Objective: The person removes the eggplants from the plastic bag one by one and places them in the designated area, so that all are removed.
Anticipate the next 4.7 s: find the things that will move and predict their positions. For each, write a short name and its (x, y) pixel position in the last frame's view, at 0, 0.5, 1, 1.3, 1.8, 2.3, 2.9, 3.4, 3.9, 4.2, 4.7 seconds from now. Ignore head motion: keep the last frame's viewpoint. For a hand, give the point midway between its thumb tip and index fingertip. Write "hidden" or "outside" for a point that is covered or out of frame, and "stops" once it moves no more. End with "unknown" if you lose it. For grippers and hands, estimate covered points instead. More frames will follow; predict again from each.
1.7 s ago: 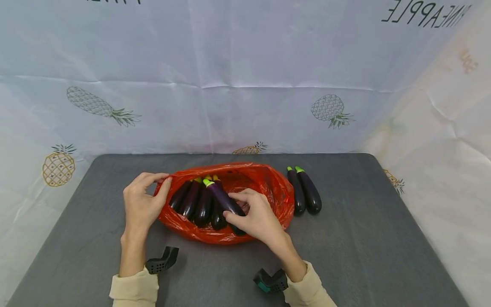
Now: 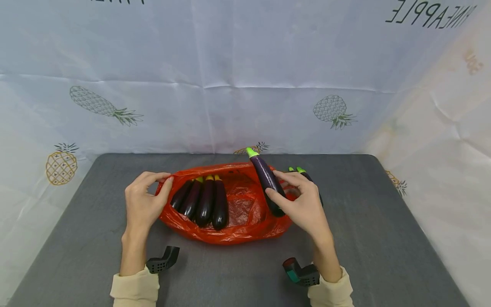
slender purple eggplant: (267, 181) (289, 175) (308, 171) (318, 172) (324, 178) (325, 181) (323, 185) stops
right hand: (270, 183) (293, 176) (312, 173) (324, 174) (331, 178) (333, 183) (330, 187) stops

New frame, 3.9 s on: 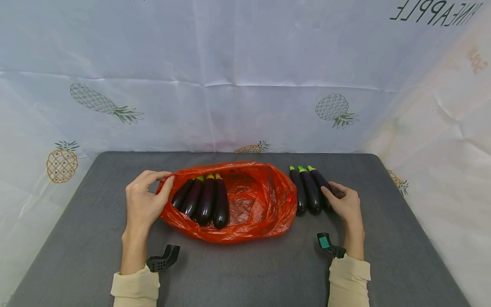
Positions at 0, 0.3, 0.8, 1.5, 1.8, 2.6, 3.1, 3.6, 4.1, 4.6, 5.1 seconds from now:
right hand: (328, 187) (329, 187) (328, 187) (330, 177) (325, 172) (295, 171) (271, 173) (240, 182) (222, 186) (219, 190) (219, 192)

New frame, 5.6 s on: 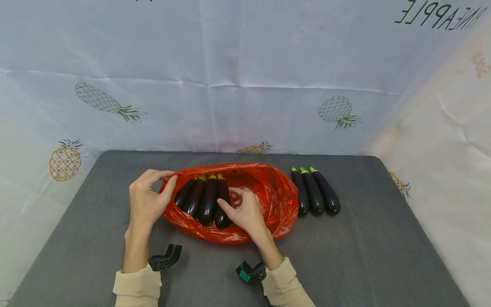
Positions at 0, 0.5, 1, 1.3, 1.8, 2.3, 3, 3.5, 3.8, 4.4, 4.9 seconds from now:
slender purple eggplant: (222, 202) (222, 202) (223, 201) (224, 201) (225, 200) (226, 200) (218, 204) (219, 204) (224, 199) (248, 187) (275, 175)
right hand: (222, 197) (221, 198) (221, 199) (221, 200) (223, 200) (224, 200) (216, 206) (217, 207) (225, 203) (249, 190) (279, 178)

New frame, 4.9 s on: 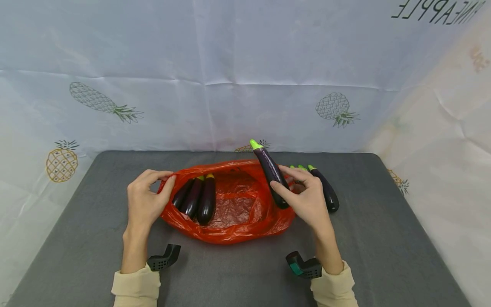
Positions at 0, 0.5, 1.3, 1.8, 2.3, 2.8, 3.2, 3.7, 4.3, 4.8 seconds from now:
slender purple eggplant: (272, 173) (307, 166) (331, 170) (341, 177) (342, 182) (339, 184) (337, 185) stops
right hand: (276, 176) (312, 169) (338, 172) (349, 178) (350, 184) (346, 187) stops

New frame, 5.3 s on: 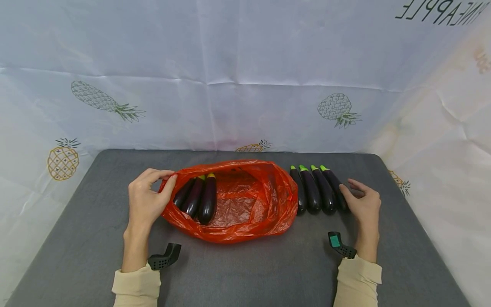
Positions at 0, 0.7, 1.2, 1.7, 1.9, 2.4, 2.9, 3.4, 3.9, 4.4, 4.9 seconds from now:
right hand: (349, 184) (324, 168) (297, 165) (268, 169) (250, 174) (221, 182) (205, 192) (206, 195) (207, 198) (209, 199) (205, 200)

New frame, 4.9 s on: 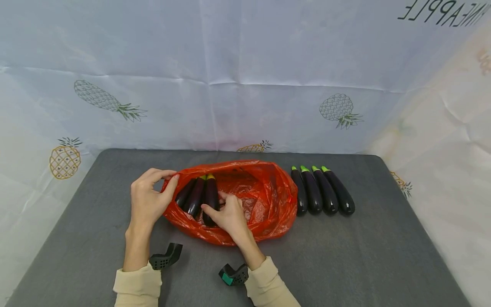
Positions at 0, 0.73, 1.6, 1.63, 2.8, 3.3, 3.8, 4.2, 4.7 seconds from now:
plump purple eggplant: (211, 200) (213, 199) (214, 199) (214, 199) (213, 203) (234, 196) (250, 189) (269, 192) (301, 215)
right hand: (206, 200) (210, 198) (209, 199) (209, 199) (211, 207) (232, 200) (251, 195) (272, 200) (304, 221)

